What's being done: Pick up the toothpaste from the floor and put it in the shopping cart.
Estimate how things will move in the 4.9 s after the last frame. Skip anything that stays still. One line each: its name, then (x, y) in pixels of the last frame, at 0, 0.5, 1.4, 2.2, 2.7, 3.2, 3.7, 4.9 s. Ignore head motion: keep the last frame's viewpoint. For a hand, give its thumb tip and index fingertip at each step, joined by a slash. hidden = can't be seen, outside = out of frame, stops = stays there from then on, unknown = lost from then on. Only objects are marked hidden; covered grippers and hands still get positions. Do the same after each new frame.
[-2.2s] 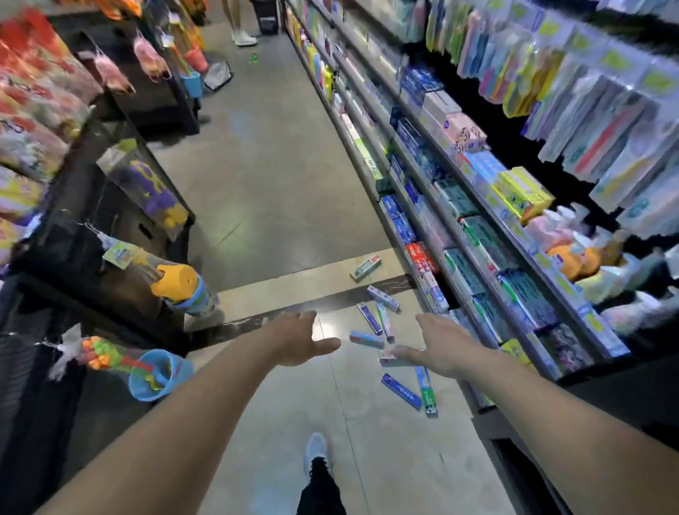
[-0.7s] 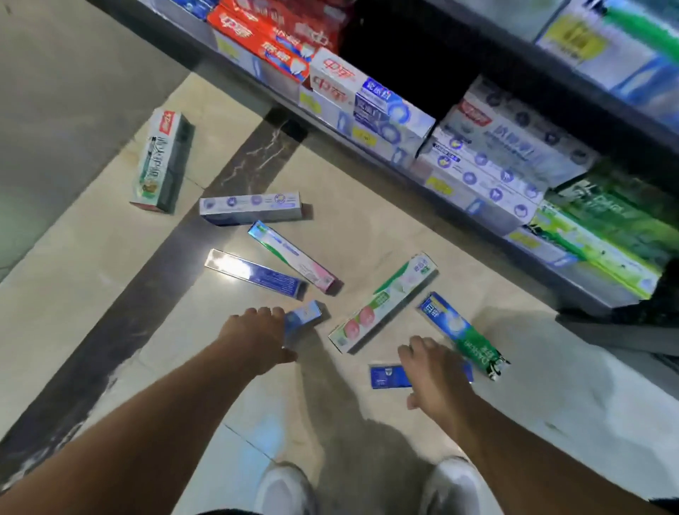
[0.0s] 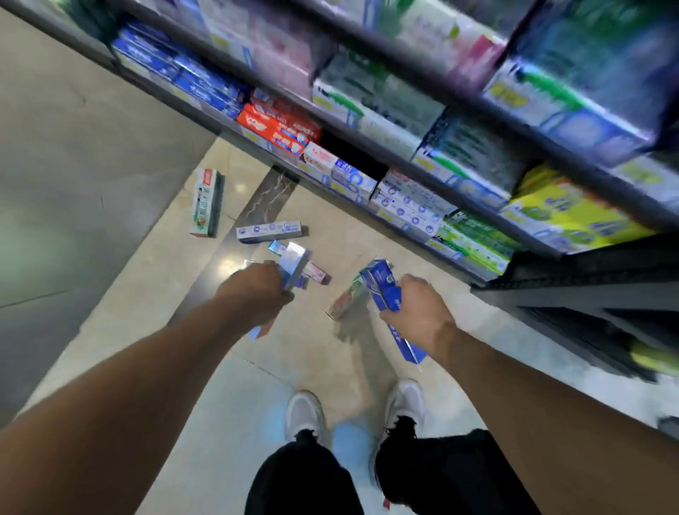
light blue and orange toothpaste box: (282, 285) hidden hidden hidden hidden outside outside hidden
dark blue toothpaste box with white lettering: (393, 311) hidden hidden hidden hidden outside outside hidden

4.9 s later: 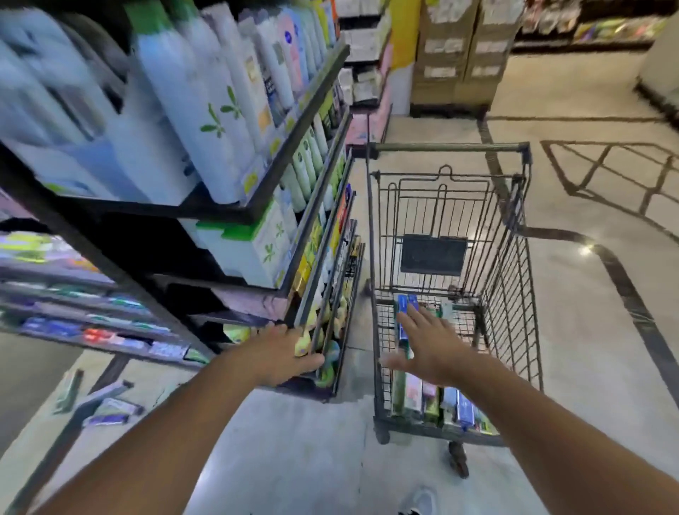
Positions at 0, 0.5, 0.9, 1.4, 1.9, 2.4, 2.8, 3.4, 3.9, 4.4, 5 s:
green and white toothpaste box with red logo: (68, 391) (68, 391) (68, 391) (68, 391) (68, 391) (68, 391) (68, 391) (68, 391) (68, 391) (65, 389) (40, 380)
glossy dark blue toothpaste box: (106, 420) (106, 420) (106, 420) (106, 420) (106, 420) (106, 420) (106, 420) (106, 420) (106, 420) (104, 419) (77, 401)
left hand: (326, 358)/(302, 326) outside outside outside outside outside outside outside (1, 372)/(6, 368) (70, 390)/(67, 378) (44, 380)/(47, 360)
right hand: (380, 357)/(398, 307) outside/(86, 444) unknown

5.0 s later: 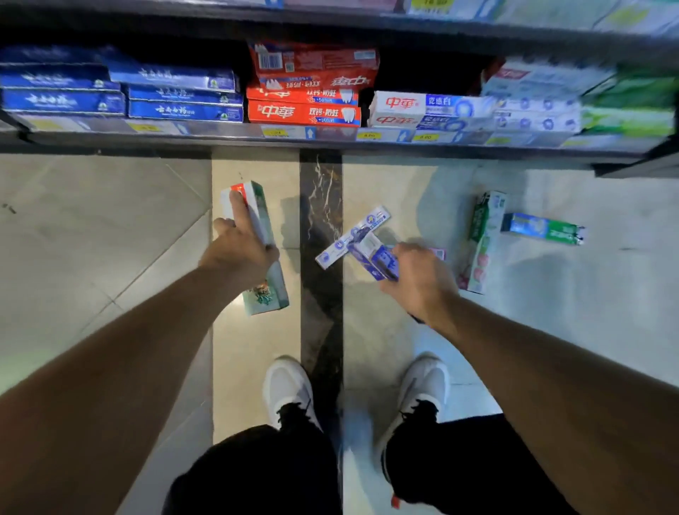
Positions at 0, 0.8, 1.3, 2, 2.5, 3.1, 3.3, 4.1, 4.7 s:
green and white toothpaste box with red logo: (256, 247) hidden hidden hidden hidden hidden hidden outside outside
glossy dark blue toothpaste box: (390, 272) hidden hidden hidden hidden hidden hidden outside outside

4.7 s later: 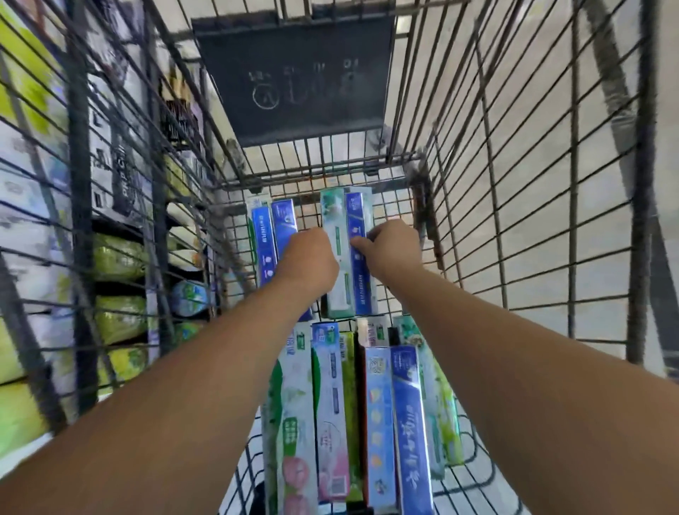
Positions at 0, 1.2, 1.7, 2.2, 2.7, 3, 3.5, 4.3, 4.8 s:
green and white toothpaste box with red logo: (336, 253) (333, 235) stops
blue and green Darlie toothpaste box: (48, 406) (48, 406) (48, 406) (48, 406) (48, 406) (48, 406) (48, 406) (50, 408) (41, 421)

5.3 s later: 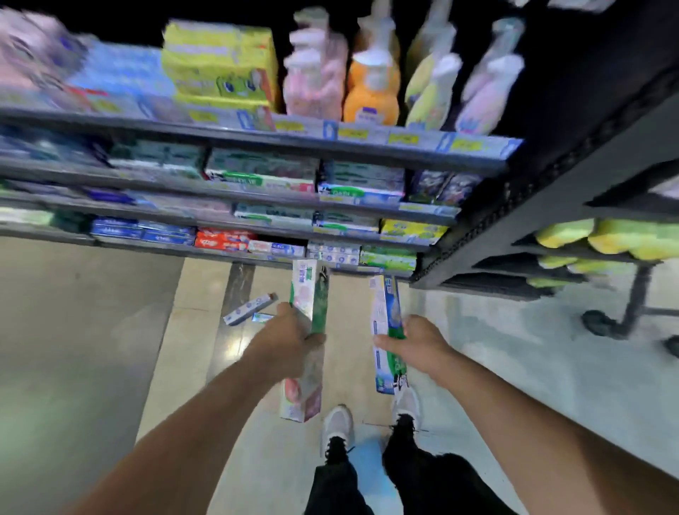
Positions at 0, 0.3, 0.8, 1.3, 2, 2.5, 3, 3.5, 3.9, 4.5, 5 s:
white and green toothpaste box with peaches: (306, 340) (372, 322) outside outside outside outside outside outside outside outside hidden
blue and green Darlie toothpaste box: (388, 334) (504, 336) outside outside outside outside outside outside outside outside hidden
left hand: (322, 335)/(302, 335) (414, 335)/(375, 304) outside outside outside outside outside outside outside outside unknown
right hand: (371, 337)/(388, 335) (525, 362)/(520, 353) outside outside outside outside outside outside outside outside unknown

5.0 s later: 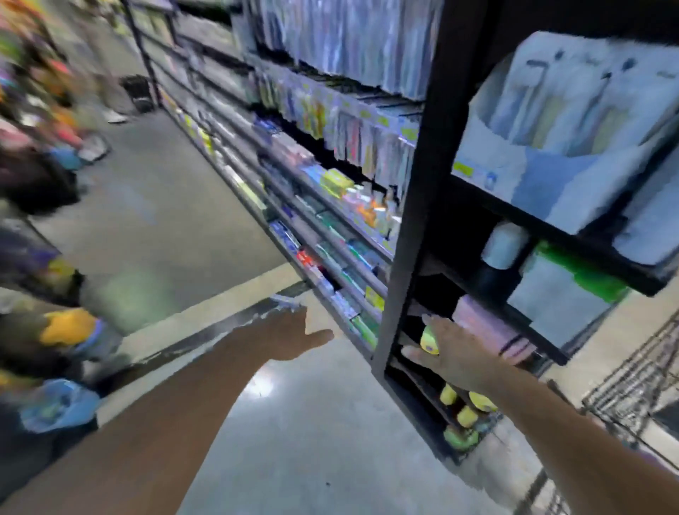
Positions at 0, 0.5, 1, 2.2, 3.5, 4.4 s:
white toothpaste box with purple circles: (285, 302) (285, 302) (285, 302) (285, 302) (281, 293) (262, 169)
green, blue and pink Darlie toothpaste box: (292, 319) (292, 319) (292, 319) (292, 319) (294, 311) (288, 190)
left hand: (343, 330)/(309, 315) (240, 271)/(212, 269) (235, 213)/(213, 226) (254, 226)/(246, 228) (271, 294)/(273, 292) (253, 173)/(250, 171)
right hand: (398, 347)/(423, 314) (275, 269)/(292, 249) (253, 215)/(274, 213) (270, 231)/(285, 230) (291, 311)/(297, 314) (277, 192)/(288, 198)

